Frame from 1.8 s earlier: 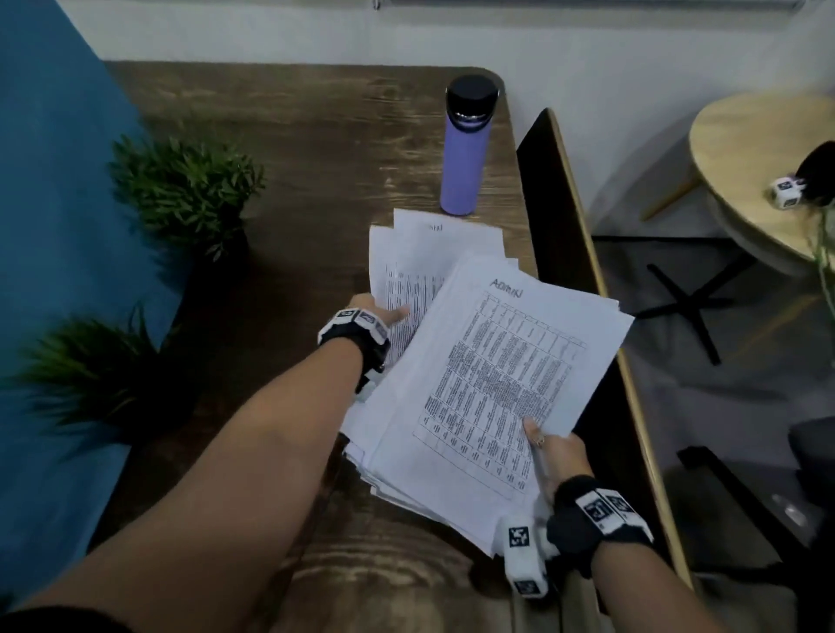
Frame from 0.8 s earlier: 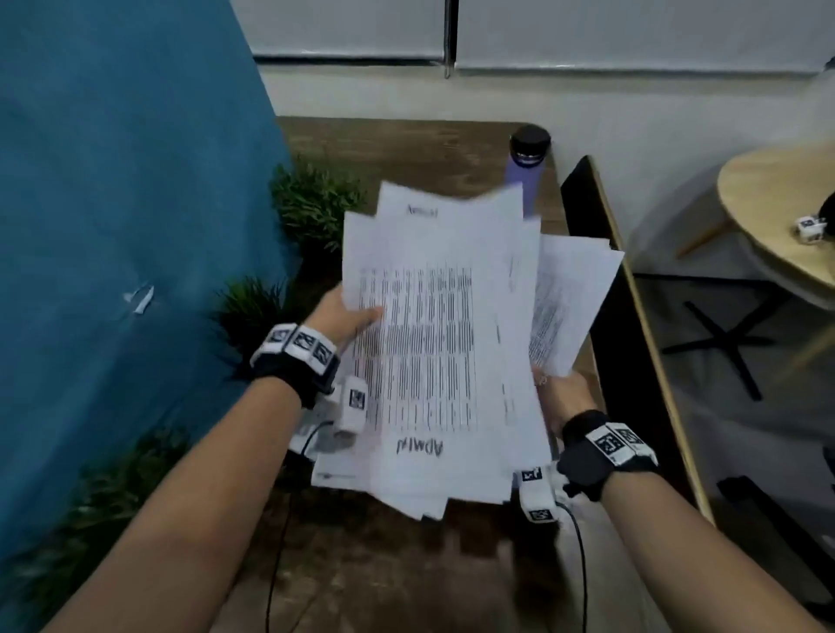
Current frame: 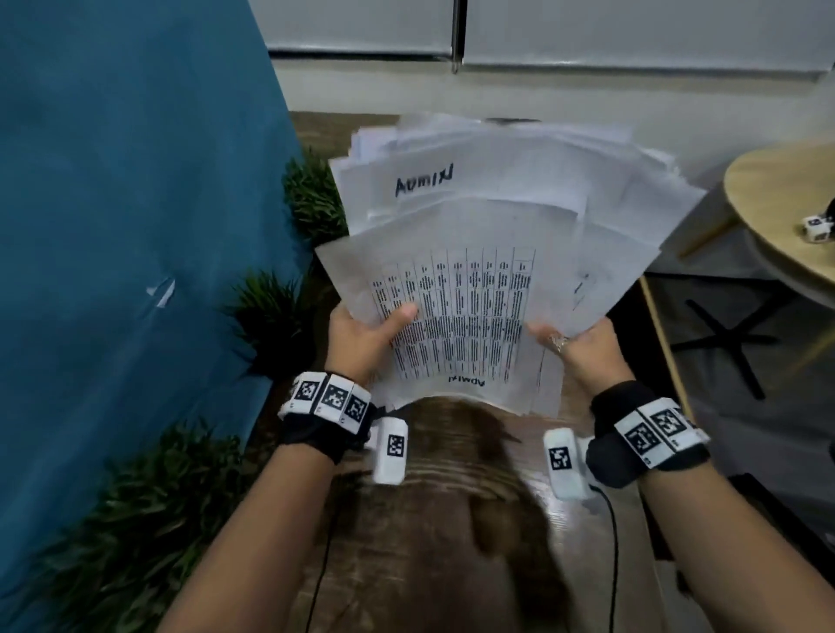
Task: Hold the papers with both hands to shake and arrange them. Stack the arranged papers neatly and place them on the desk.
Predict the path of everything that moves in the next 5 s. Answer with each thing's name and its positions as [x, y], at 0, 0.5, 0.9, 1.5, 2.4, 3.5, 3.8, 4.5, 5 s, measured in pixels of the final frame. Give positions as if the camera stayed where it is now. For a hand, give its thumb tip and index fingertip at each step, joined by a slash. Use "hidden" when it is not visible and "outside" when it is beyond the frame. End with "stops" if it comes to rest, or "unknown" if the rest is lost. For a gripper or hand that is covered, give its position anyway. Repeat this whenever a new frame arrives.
stack of printed papers: [489, 274] [467, 335] [471, 276] [480, 292] [486, 305] [474, 327] [454, 292] [438, 340] [456, 358]
left hand: [410, 309]/[394, 284] [416, 323]/[394, 289] [411, 310]/[387, 291] [445, 302]/[419, 265] [434, 298]/[348, 244] [396, 330]/[394, 323] [401, 280]/[305, 253] [342, 316]/[338, 302] [361, 360]/[346, 342]
right hand: [527, 329]/[538, 297] [504, 317]/[529, 308] [527, 283]/[552, 257] [507, 315]/[522, 290] [513, 317]/[524, 293] [512, 331]/[516, 307] [527, 313]/[516, 284] [529, 329]/[562, 293] [536, 346]/[547, 329]

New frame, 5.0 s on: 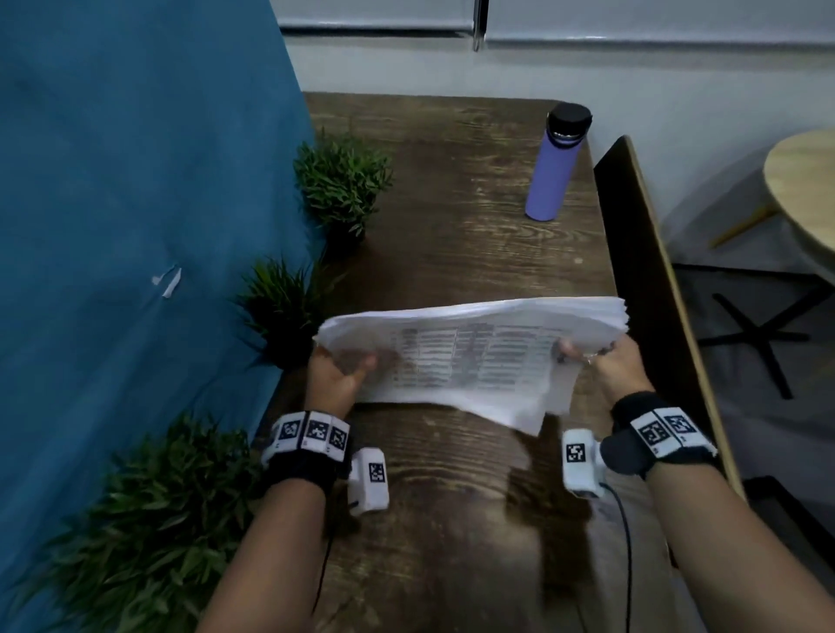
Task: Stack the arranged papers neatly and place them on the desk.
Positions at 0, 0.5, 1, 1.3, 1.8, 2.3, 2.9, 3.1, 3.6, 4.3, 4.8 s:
stack of printed papers: [470, 355] [469, 338] [465, 340] [467, 330] [476, 343] [476, 340] [473, 339] [473, 339] [475, 347] [473, 351] [467, 350]
left hand: [371, 354]/[356, 334] [373, 345]/[355, 325] [381, 346]/[361, 327] [372, 334]/[365, 329] [356, 306]/[343, 299] [353, 282]/[342, 288] [354, 295]/[342, 288] [378, 318]/[345, 294] [375, 345]/[358, 334] [372, 358]/[358, 340] [368, 348]/[360, 335]
right hand: [555, 345]/[567, 327] [557, 360]/[574, 327] [541, 356]/[547, 331] [538, 338]/[553, 319] [551, 342]/[564, 322] [562, 344]/[572, 328] [596, 305]/[597, 316] [589, 303]/[596, 316] [618, 307]/[631, 312] [609, 295]/[609, 290] [559, 387]/[577, 313]

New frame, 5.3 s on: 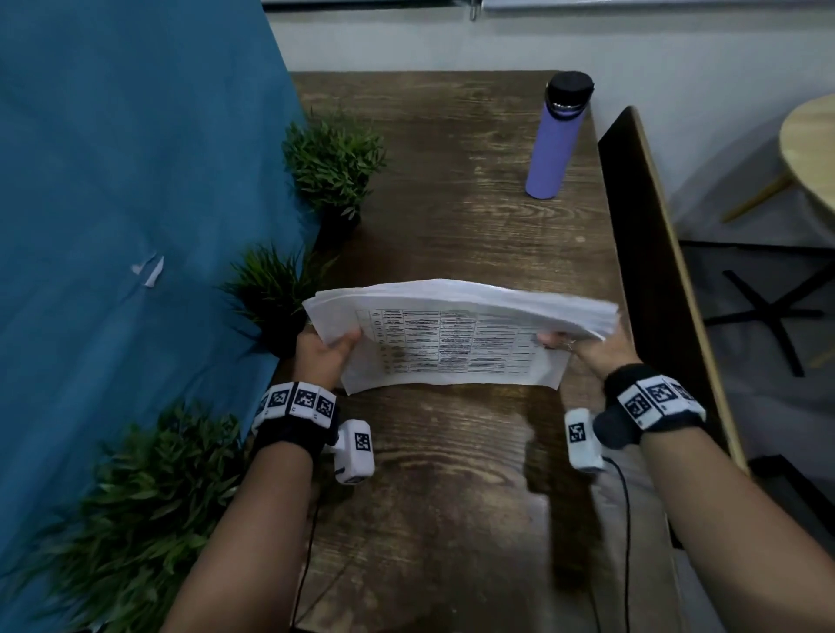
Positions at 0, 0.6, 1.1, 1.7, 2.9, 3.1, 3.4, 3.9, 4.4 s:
stack of printed papers: [457, 335] [450, 336] [439, 338] [457, 286] [461, 305] [459, 300] [462, 293] [461, 295] [469, 283]
left hand: [359, 328]/[352, 313] [349, 311]/[285, 285] [568, 349]/[571, 321] [406, 236]/[406, 223] [374, 291]/[364, 274] [369, 288]/[358, 279] [374, 280]/[357, 262] [377, 271]/[367, 258] [390, 278]/[374, 246]
right hand: [538, 333]/[550, 309] [537, 350]/[545, 315] [556, 338]/[548, 323] [546, 289]/[583, 257] [541, 285]/[546, 256] [534, 275]/[565, 226] [539, 280]/[578, 228] [524, 284]/[555, 241] [538, 299]/[559, 258]

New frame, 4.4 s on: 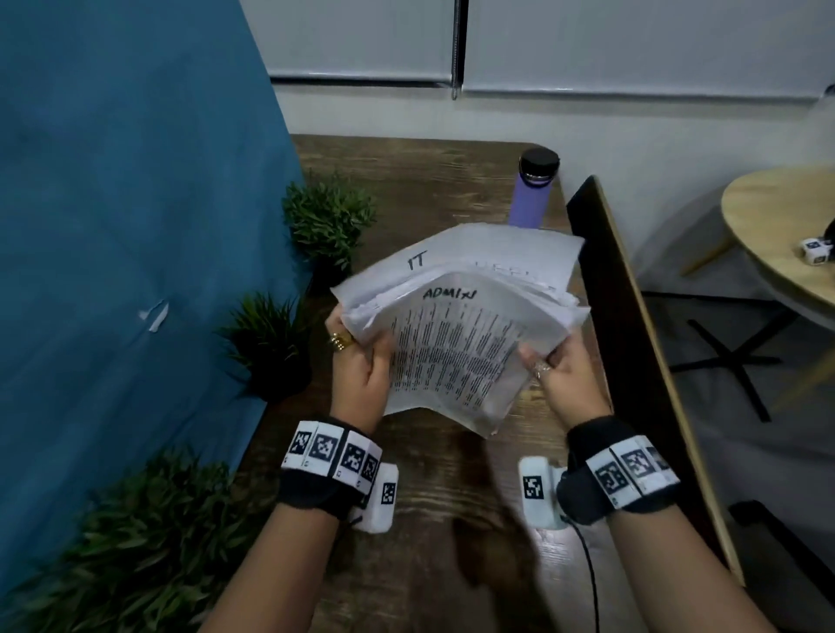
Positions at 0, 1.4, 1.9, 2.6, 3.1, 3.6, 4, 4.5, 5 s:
stack of printed papers: [457, 333] [466, 331] [456, 339] [453, 379] [454, 365] [457, 385] [456, 381] [459, 386] [463, 384]
left hand: [386, 327]/[371, 298] [499, 297]/[498, 289] [490, 303]/[504, 286] [357, 299]/[362, 293] [324, 333]/[331, 327] [349, 325]/[342, 335] [331, 333]/[338, 340] [367, 344]/[331, 338] [389, 368]/[386, 352]
right hand: [519, 348]/[537, 311] [512, 343]/[525, 311] [493, 352]/[514, 313] [534, 378]/[577, 370] [542, 393]/[552, 369] [532, 404]/[546, 390] [531, 398]/[545, 380] [532, 406]/[539, 388] [537, 398]/[542, 381]

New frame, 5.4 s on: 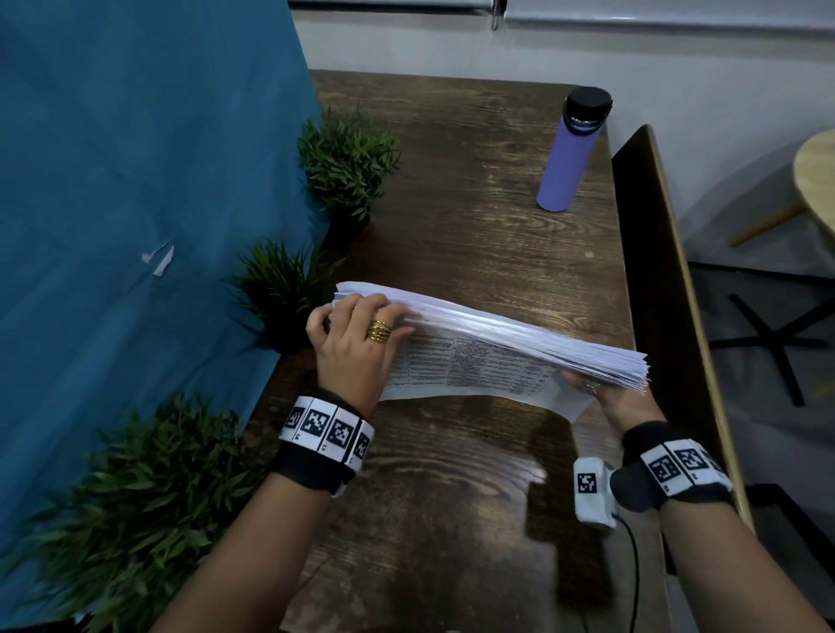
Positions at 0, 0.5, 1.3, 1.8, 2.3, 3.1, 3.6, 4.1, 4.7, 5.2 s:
stack of printed papers: [483, 350] [483, 350] [487, 352] [486, 349] [484, 352] [495, 337] [501, 325] [506, 319] [471, 298] [481, 320]
left hand: [406, 318]/[399, 307] [406, 319]/[396, 319] [390, 347]/[403, 339] [400, 338]/[417, 321] [383, 328]/[365, 313] [393, 318]/[377, 308] [396, 318]/[395, 309] [389, 301]/[392, 299] [456, 251]/[489, 231] [398, 276]/[389, 262]
right hand: [557, 373]/[570, 356] [553, 378]/[572, 359] [559, 376]/[574, 359] [557, 370]/[570, 353] [566, 370]/[573, 353] [574, 367]/[594, 345] [579, 362]/[596, 336] [575, 356]/[599, 334] [527, 277]/[564, 233] [551, 300]/[582, 261]

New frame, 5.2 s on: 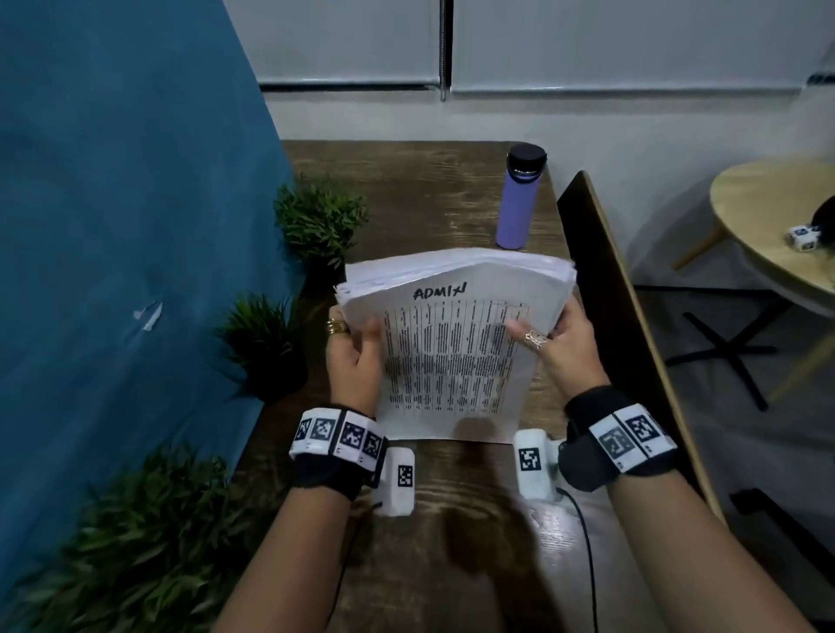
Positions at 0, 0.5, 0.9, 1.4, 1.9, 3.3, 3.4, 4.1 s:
stack of printed papers: [450, 346] [452, 325] [454, 329] [444, 330] [438, 331] [435, 337] [433, 340] [425, 330]
left hand: [373, 313]/[364, 302] [372, 304]/[358, 301] [389, 329]/[383, 325] [375, 332]/[361, 320] [367, 329]/[355, 313] [365, 325]/[357, 309] [365, 324]/[356, 305] [346, 317]/[350, 318]
right hand: [508, 323]/[531, 287] [525, 299]/[540, 264] [504, 328]/[523, 300] [530, 314]/[530, 299] [564, 300]/[556, 280] [576, 288]/[540, 257] [537, 294]/[528, 267] [526, 290]/[519, 267]

